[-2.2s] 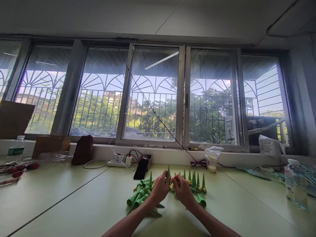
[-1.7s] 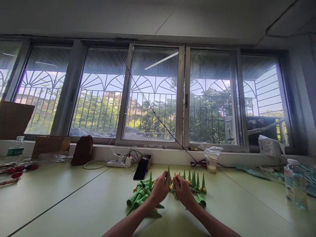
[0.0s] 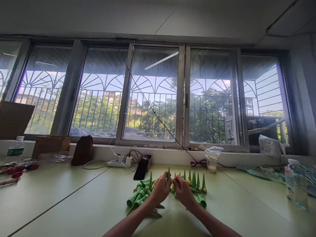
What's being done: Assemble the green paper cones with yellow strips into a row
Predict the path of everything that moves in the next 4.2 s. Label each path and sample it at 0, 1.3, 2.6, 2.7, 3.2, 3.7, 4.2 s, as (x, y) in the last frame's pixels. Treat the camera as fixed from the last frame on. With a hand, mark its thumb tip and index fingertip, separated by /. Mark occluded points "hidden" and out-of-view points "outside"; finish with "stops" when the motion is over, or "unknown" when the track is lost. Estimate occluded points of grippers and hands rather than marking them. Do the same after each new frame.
green paper cone: (168, 175) (170, 178) (170, 179) (170, 178) (168, 176) (167, 176) (167, 182)
left hand: (170, 179)/(171, 179) (172, 183)/(172, 182) (173, 180)/(173, 181) (172, 180)/(173, 180) (173, 177)/(169, 184) (172, 174)/(169, 181) (170, 172)/(171, 179)

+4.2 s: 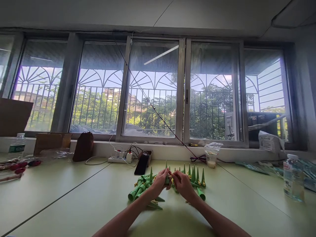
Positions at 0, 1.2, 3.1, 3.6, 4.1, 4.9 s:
green paper cone: (167, 176) (169, 172) (172, 174) (171, 178) (170, 182) (169, 186)
right hand: (172, 174)/(172, 180) (174, 172)/(174, 179) (176, 173)/(177, 181) (175, 171)/(177, 180) (179, 168)/(180, 177) (184, 170)/(188, 176)

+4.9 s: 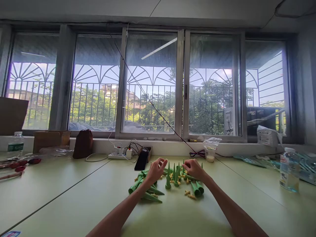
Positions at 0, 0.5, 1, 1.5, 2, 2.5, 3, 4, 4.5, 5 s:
green paper cone: (168, 180) (168, 180) (168, 180) (168, 180) (168, 180) (168, 180) (168, 180) (164, 166) stops
yellow paper strip: hidden hidden hidden (161, 176) (162, 170) (171, 170) stops
left hand: (167, 161)/(166, 164) (158, 176)/(159, 176) (156, 178)/(159, 178) (155, 180)/(158, 179) (163, 168)/(163, 170) (174, 171)/(174, 171) (172, 172)/(168, 164) (167, 166)/(166, 171) stops
right hand: (183, 164)/(187, 171) (180, 166)/(184, 172) (179, 168)/(184, 173) (179, 168)/(184, 174) (176, 169)/(178, 174) (173, 169)/(171, 173) (176, 164)/(176, 166) (173, 170)/(176, 172) (172, 173)/(173, 175) (172, 173)/(173, 175)

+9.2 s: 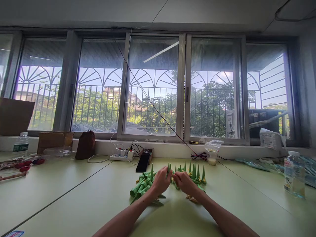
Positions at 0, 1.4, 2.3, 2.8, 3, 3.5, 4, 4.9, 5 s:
green paper cone: (168, 171) (168, 171) (169, 170) (168, 170) (168, 171) (169, 171) (169, 172) (170, 178) (171, 181)
left hand: (171, 170)/(170, 176) (170, 171)/(170, 176) (172, 171)/(171, 175) (171, 172)/(171, 174) (171, 172)/(171, 174) (171, 173)/(171, 175) (172, 173)/(172, 175) (174, 175)/(171, 179) (174, 179)/(171, 182)

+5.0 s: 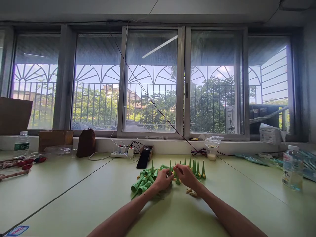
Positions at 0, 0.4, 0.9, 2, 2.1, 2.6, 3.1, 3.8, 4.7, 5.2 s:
green paper cone: (171, 176) (172, 178) (174, 183) stops
green paper cone: hidden hidden (165, 167) (165, 167) (165, 167) (170, 167) stops
left hand: (174, 174)/(171, 178) (176, 176)/(173, 175) (160, 163)/(161, 161) unknown
right hand: (174, 167)/(176, 174) (174, 167)/(176, 174) (174, 169)/(173, 172) (173, 180)/(173, 184) (174, 180)/(173, 183) (175, 177)/(173, 179) (176, 172)/(173, 175) (177, 171)/(177, 172) (181, 188)/(182, 188) (193, 193)/(187, 190)

